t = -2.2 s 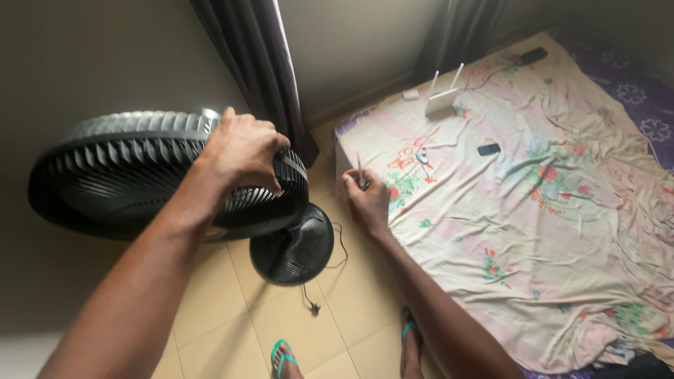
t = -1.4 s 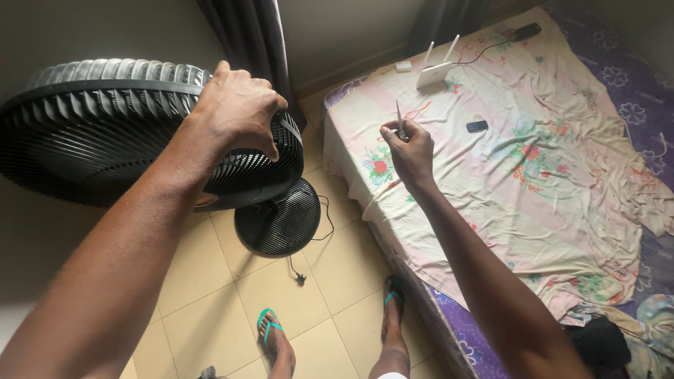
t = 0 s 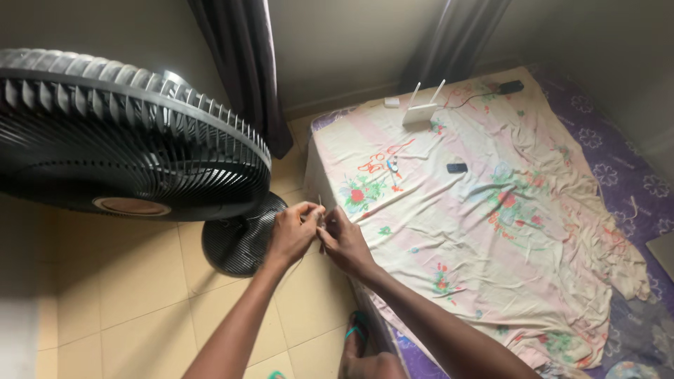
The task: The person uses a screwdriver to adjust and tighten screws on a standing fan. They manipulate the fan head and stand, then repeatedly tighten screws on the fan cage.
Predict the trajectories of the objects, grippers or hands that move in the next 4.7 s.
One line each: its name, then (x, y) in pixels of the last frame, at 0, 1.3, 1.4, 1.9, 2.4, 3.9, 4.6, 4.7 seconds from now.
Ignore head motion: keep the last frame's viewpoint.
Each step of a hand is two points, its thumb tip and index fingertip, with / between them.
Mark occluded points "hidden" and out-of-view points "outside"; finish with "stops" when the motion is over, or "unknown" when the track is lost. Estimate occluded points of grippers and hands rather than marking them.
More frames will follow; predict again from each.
small screwdriver: (320, 213) (288, 269) (287, 272) (288, 277) (290, 268) (290, 278) stops
left hand: (321, 209)/(318, 211) (290, 270)/(289, 269) (289, 273)/(288, 272) (287, 281)/(288, 280) (290, 269)/(290, 269) (290, 280)/(291, 280) stops
right hand: (319, 227)/(327, 224) (327, 268)/(340, 254) (331, 263)/(341, 250) (331, 264)/(329, 254) (340, 255)/(337, 253) (307, 285)/(309, 283) (315, 282)/(314, 278) (322, 277)/(319, 274)

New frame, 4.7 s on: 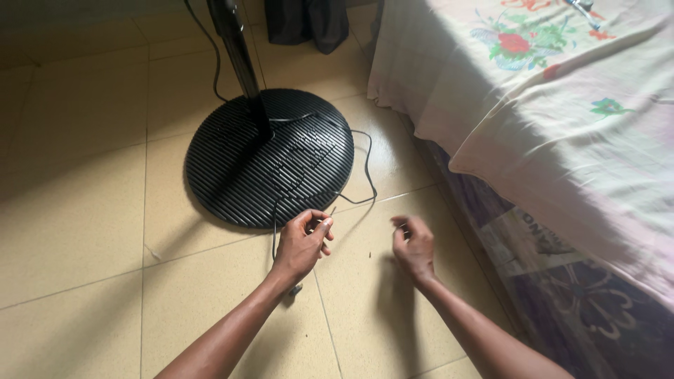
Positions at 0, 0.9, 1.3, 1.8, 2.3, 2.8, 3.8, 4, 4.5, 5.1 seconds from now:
right hand: (401, 227)/(394, 221) outside unknown

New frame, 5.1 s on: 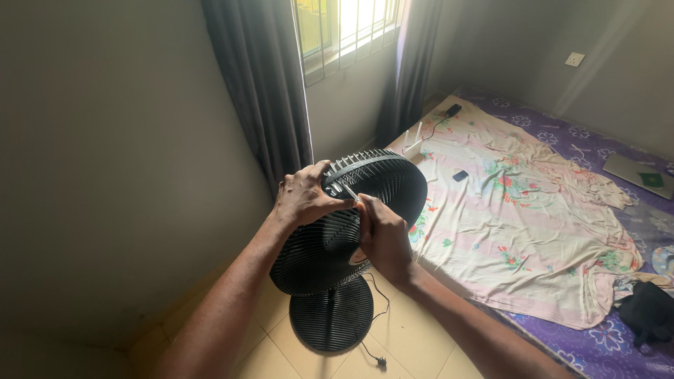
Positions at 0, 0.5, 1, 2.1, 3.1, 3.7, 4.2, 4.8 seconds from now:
right hand: (359, 204)/(360, 193) (360, 205)/(360, 197) (358, 190)/(352, 192) (367, 214)/(363, 195) (366, 211)/(368, 211) (370, 208)/(368, 213) (364, 210)/(366, 207) (365, 220)/(364, 208)

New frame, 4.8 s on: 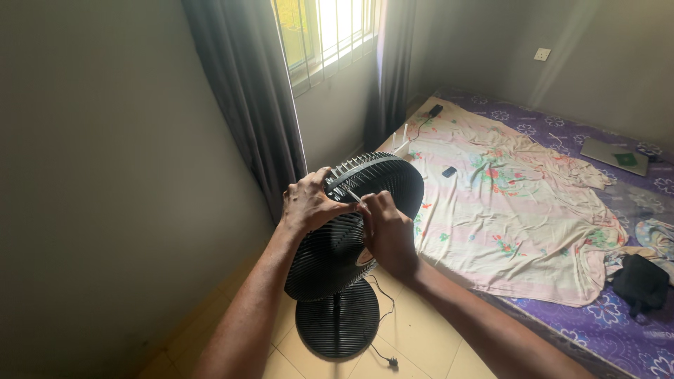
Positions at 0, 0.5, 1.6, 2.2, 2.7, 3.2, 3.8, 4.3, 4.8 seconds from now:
left hand: (361, 212)/(328, 170) (365, 213)/(330, 172) (337, 187)/(340, 184) (334, 190)/(344, 189) (336, 196)/(338, 197) (340, 192)/(342, 192) (342, 193)/(339, 192) (340, 194)/(339, 191) (336, 194)/(339, 194)
right hand: (366, 215)/(365, 203) (369, 208)/(370, 198) (367, 207)/(368, 200) (375, 228)/(364, 206) (366, 211)/(369, 210) (366, 216)/(367, 205) stops

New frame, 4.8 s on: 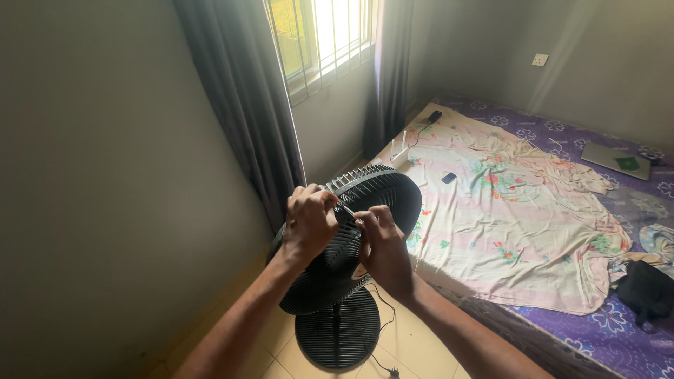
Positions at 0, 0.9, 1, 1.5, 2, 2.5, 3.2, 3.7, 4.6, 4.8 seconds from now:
small screwdriver: (352, 214) (351, 216) (352, 216) (352, 213) (353, 217) (353, 219) (362, 217) (395, 212) (463, 207) (535, 208)
small metal screw: hidden hidden hidden hidden hidden hidden (348, 205) (378, 196) (439, 192) (475, 203)
left hand: (331, 202)/(334, 202) (338, 213)/(334, 203) (338, 214)/(333, 203) (341, 217)/(334, 206) (343, 221)/(336, 208) (344, 224)/(337, 212) (348, 215)/(343, 206) (371, 199)/(373, 192) (431, 189)/(425, 189) (463, 197)/(459, 191)
right hand: (362, 227)/(356, 213) (360, 230)/(356, 216) (362, 227)/(361, 214) (363, 225)/(360, 215) (365, 231)/(362, 219) (367, 233)/(362, 219) (374, 233)/(369, 218) (410, 233)/(408, 216) (472, 224)/(475, 212) (541, 218)/(544, 208)

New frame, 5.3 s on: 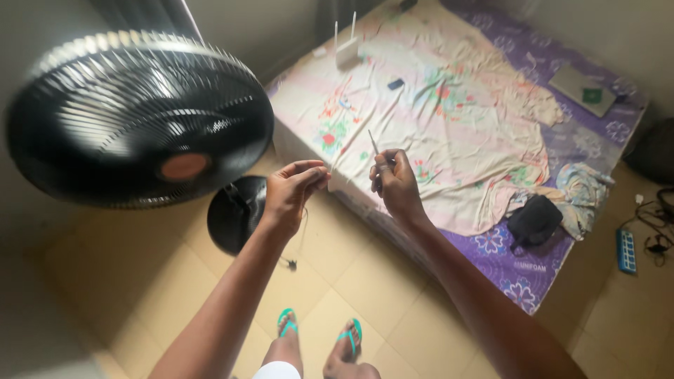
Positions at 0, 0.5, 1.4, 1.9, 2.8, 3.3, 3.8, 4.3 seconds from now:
black standing fan: (153, 137) (153, 137) (153, 137) (153, 137) (153, 137) (158, 141) (157, 142) (178, 135)
small screwdriver: (377, 153) (353, 192) (338, 221) (300, 202) (215, 125) (214, 97) (212, 70) (211, 46)
small metal screw: (330, 171) hidden hidden (292, 232) stops
left hand: (319, 168)/(321, 164) (320, 205)/(320, 200) (308, 245)/(310, 242) (275, 245)/(271, 243) (26, 142)/(3, 132) (46, 166)/(18, 97) (35, 163)/outside (99, 161)/(36, 102)
right hand: (379, 156)/(377, 159) (351, 194)/(352, 197) (339, 223)/(340, 226) (301, 211)/(301, 205) (215, 126)/(222, 132) (164, 50)/(201, 70) (168, 37)/(194, 43) (206, 66)/(191, 45)

